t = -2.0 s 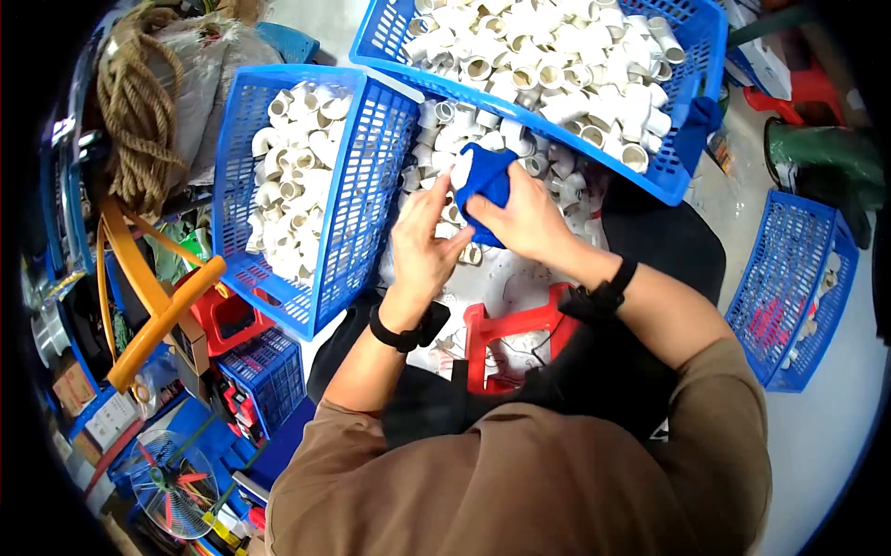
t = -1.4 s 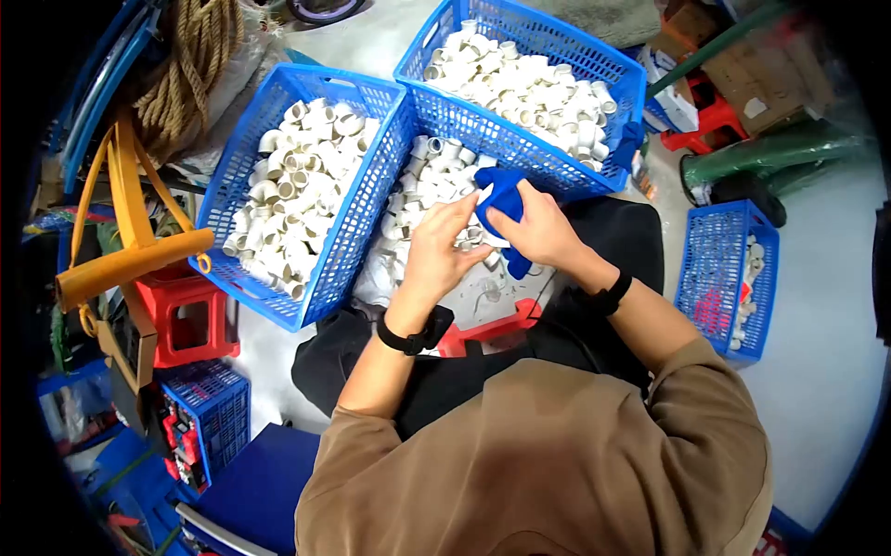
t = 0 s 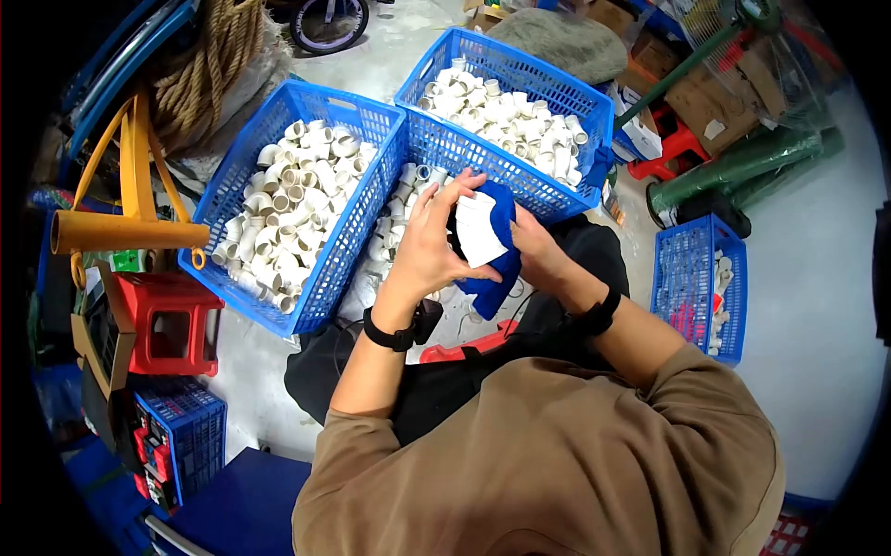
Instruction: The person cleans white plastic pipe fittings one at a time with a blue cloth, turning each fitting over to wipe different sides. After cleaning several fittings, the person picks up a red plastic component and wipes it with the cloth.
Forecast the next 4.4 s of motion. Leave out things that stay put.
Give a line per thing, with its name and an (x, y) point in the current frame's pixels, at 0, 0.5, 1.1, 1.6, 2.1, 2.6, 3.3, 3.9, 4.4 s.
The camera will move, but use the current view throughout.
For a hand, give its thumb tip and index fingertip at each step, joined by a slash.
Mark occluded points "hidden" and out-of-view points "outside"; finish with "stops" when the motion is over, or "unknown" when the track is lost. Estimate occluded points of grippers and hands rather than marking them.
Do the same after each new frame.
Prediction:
blue cloth: (497, 250) (487, 265) (490, 243) (488, 213) (458, 257) (460, 265) (472, 247) (462, 255) (458, 268)
white plastic elbow fitting: (479, 229) (470, 233) (457, 229) (452, 216) (443, 206) (449, 215) (460, 204) (430, 206) hidden
left hand: (503, 277)/(474, 182) (485, 286)/(469, 190) (478, 266)/(460, 176) (486, 248)/(438, 168) (448, 217)/(454, 189) (475, 238)/(438, 177) (417, 195)/(444, 163) (445, 230)/(423, 178) (369, 234)/(375, 240)
right hand: (501, 201)/(471, 192) (486, 213)/(459, 201) (486, 197)/(470, 186) (473, 194)/(473, 180) (452, 230)/(448, 186) (480, 231)/(451, 203) (467, 219)/(460, 184) (465, 202)/(463, 199) (455, 225)/(454, 224)

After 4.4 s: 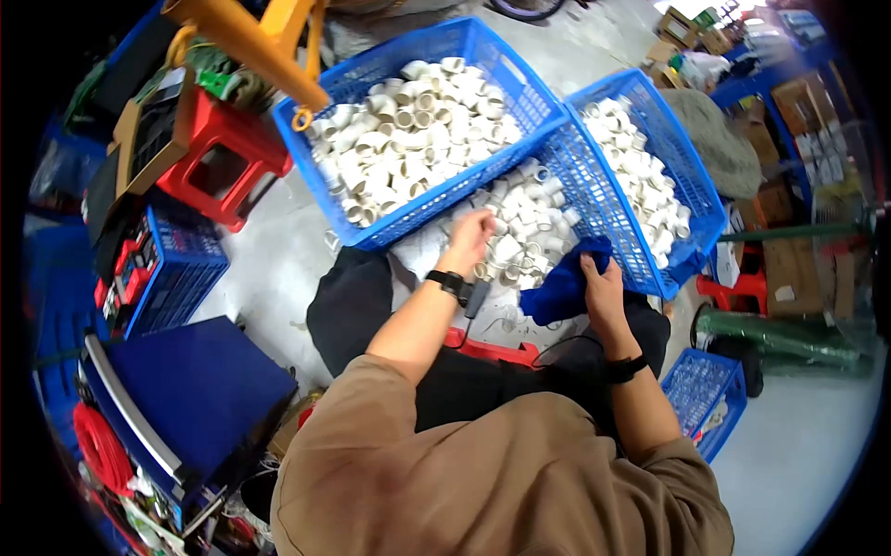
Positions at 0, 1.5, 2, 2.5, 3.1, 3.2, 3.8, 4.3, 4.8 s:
blue cloth: (562, 288) (560, 228) (530, 252) (510, 275) (597, 295) (595, 289) (558, 225) (580, 224) (546, 220)
left hand: (487, 203)/(490, 212) (492, 182)/(490, 176) (524, 188)/(528, 201) (532, 224)/(524, 209) (528, 267)/(539, 261) (529, 245)/(546, 231) (512, 179)/(479, 148) (523, 191)/(505, 196) (553, 233)/(554, 204)
right hand: (584, 251)/(581, 249) (622, 221)/(632, 233) (551, 250)/(554, 261) (519, 347)/(507, 317) (610, 303)/(595, 250) (612, 333)/(604, 269) (662, 233)/(647, 249) (651, 217)/(641, 229) (589, 241)/(585, 222)

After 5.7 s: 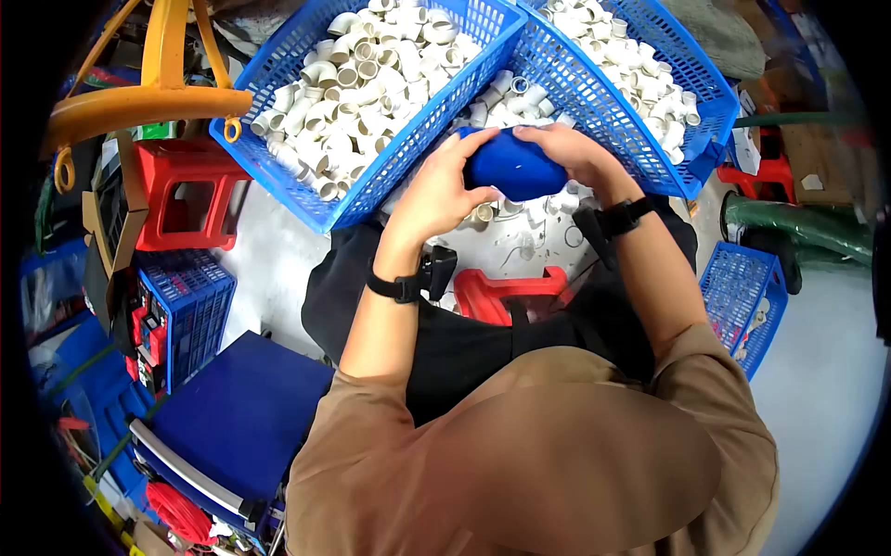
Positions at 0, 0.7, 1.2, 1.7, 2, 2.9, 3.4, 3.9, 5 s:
blue cloth: (512, 167) (428, 140) (422, 126) (483, 93) (484, 144) (472, 136) (484, 137) (452, 141) (419, 163)
white plastic elbow fitting: hidden hidden hidden (526, 90) (515, 120) (509, 152) hidden hidden (455, 148)
left hand: (494, 194)/(495, 133) (424, 158)/(420, 149) (417, 137)/(408, 129) (500, 124)/(495, 101) (472, 118)/(477, 97) (504, 176)/(449, 90) (506, 176)/(455, 92) (473, 138)/(460, 96) (377, 124)/(463, 96)
right hand: (516, 127)/(521, 146) (450, 172)/(443, 164) (447, 169)/(444, 154) (501, 141)/(508, 84) (505, 178)/(505, 112) (506, 170)/(501, 144) (520, 122)/(530, 122) (524, 156)/(521, 87) (586, 135)/(594, 85)

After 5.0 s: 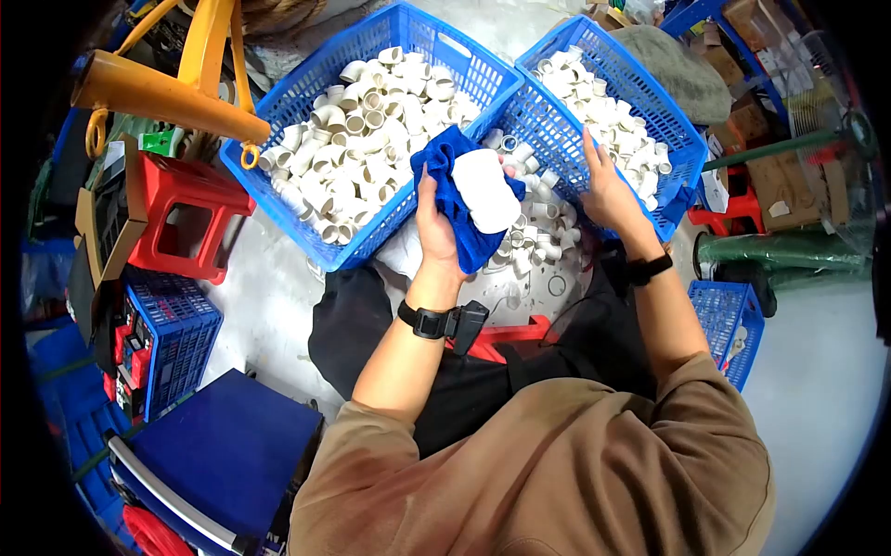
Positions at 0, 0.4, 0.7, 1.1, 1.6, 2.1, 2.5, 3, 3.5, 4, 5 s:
blue cloth: (454, 202) (462, 191) (434, 193) (487, 221) (409, 180) (443, 167) (460, 153) (491, 139) (504, 169) (493, 176) (486, 162)
white plastic elbow fitting: (486, 190) (503, 201) (462, 211) hidden hidden hidden hidden hidden hidden hidden hidden
white plastic elbow fitting: hidden hidden hidden hidden hidden hidden hidden hidden (494, 176) (497, 168) (510, 162)
left hand: (423, 163)/(492, 148) (448, 169)/(481, 160) (404, 176)/(462, 160) (462, 185)/(482, 187) (395, 170)/(399, 155) (429, 158)/(438, 147) (455, 151)/(462, 150) (504, 156)/(477, 124) (466, 137)/(507, 145) (477, 145)/(503, 144) (508, 160)/(494, 133)
right hand: (580, 185)/(587, 142) (505, 221)/(491, 155) (463, 240)/(453, 165) (374, 200)/(373, 147) (501, 163)/(508, 159) (470, 213)/(492, 202) (467, 205)/(487, 199) (497, 177)/(498, 128) (500, 203)/(502, 138) (503, 198)/(516, 124) (507, 194)/(509, 131)

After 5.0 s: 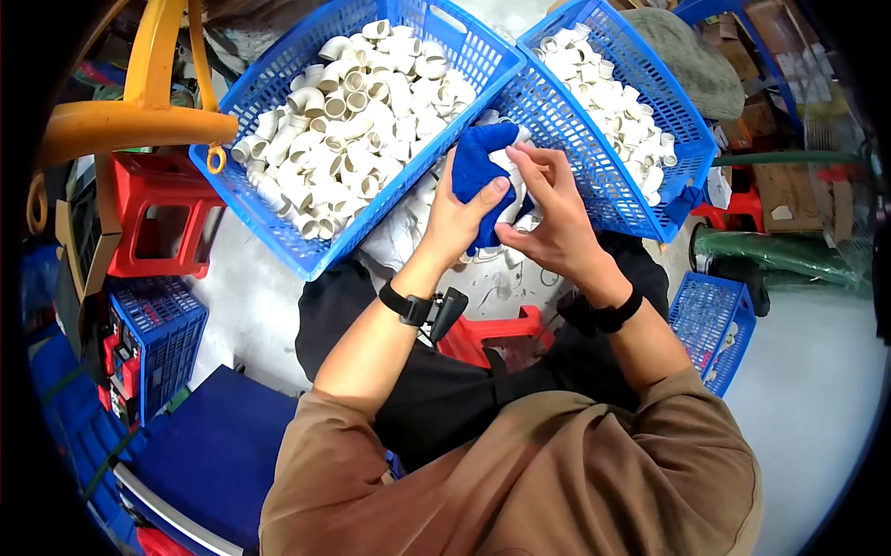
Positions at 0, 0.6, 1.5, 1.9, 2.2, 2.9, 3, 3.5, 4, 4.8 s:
blue cloth: (482, 178) (498, 180) (475, 213) (502, 186) (471, 194) (478, 189) (469, 192) (420, 192) (478, 240) (403, 158)
white plastic elbow fitting: (511, 181) (520, 169) (497, 183) (518, 165) (501, 184) (494, 167) (496, 174) (494, 186) (376, 177) hidden
left hand: (509, 180)/(493, 139) (525, 204)/(498, 147) (454, 161)/(501, 166) (525, 204)/(481, 142) (470, 168)/(476, 147) (507, 190)/(466, 143) (483, 177)/(466, 144) (451, 241)/(416, 138) (485, 199)/(480, 189) (417, 161)/(393, 148)
right hand: (505, 217)/(512, 144) (506, 218)/(507, 151) (508, 232)/(511, 142) (515, 215)/(507, 151) (505, 233)/(496, 157) (517, 217)/(496, 144) (510, 225)/(501, 145) (532, 231)/(510, 147) (377, 194)/(387, 144) (510, 127)/(509, 128)

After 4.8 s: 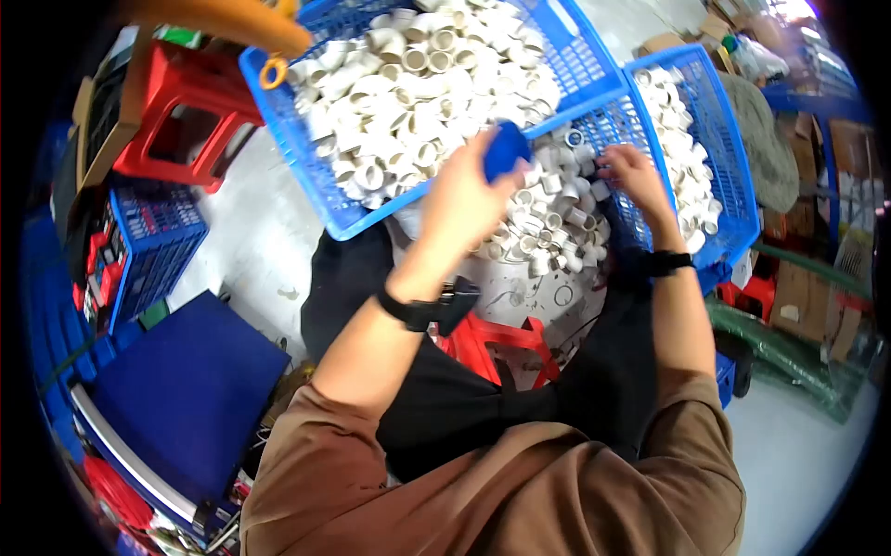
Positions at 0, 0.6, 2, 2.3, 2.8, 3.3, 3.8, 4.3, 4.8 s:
blue cloth: (505, 150) (479, 106) (557, 271) (561, 272) (631, 311) (697, 405) (663, 406) (673, 407) (655, 398)
large white plastic tee fitting: hidden hidden (620, 232) (619, 242) (680, 303) (730, 369) (700, 364) (716, 361) (695, 351)
scrap of clear plastic wrap: hidden hidden (646, 249) (640, 258) (709, 311) (768, 404) hidden hidden hidden
left hand: (524, 161)/(495, 133) (455, 72)/(475, 77) (571, 289)/(600, 173) (581, 294)/(614, 170) (622, 327)/(690, 230) (694, 404)/(764, 326) (670, 400)/(727, 333) (694, 406)/(720, 330) (680, 390)/(694, 309)
right hand: (604, 153)/(599, 153) (503, 178)/(506, 165) (639, 276)/(669, 226) (639, 285)/(663, 232) (693, 335)/(727, 292) (778, 400)/(789, 383) (701, 396)/(691, 388) (735, 360)/(734, 334) (707, 380)/(695, 343)

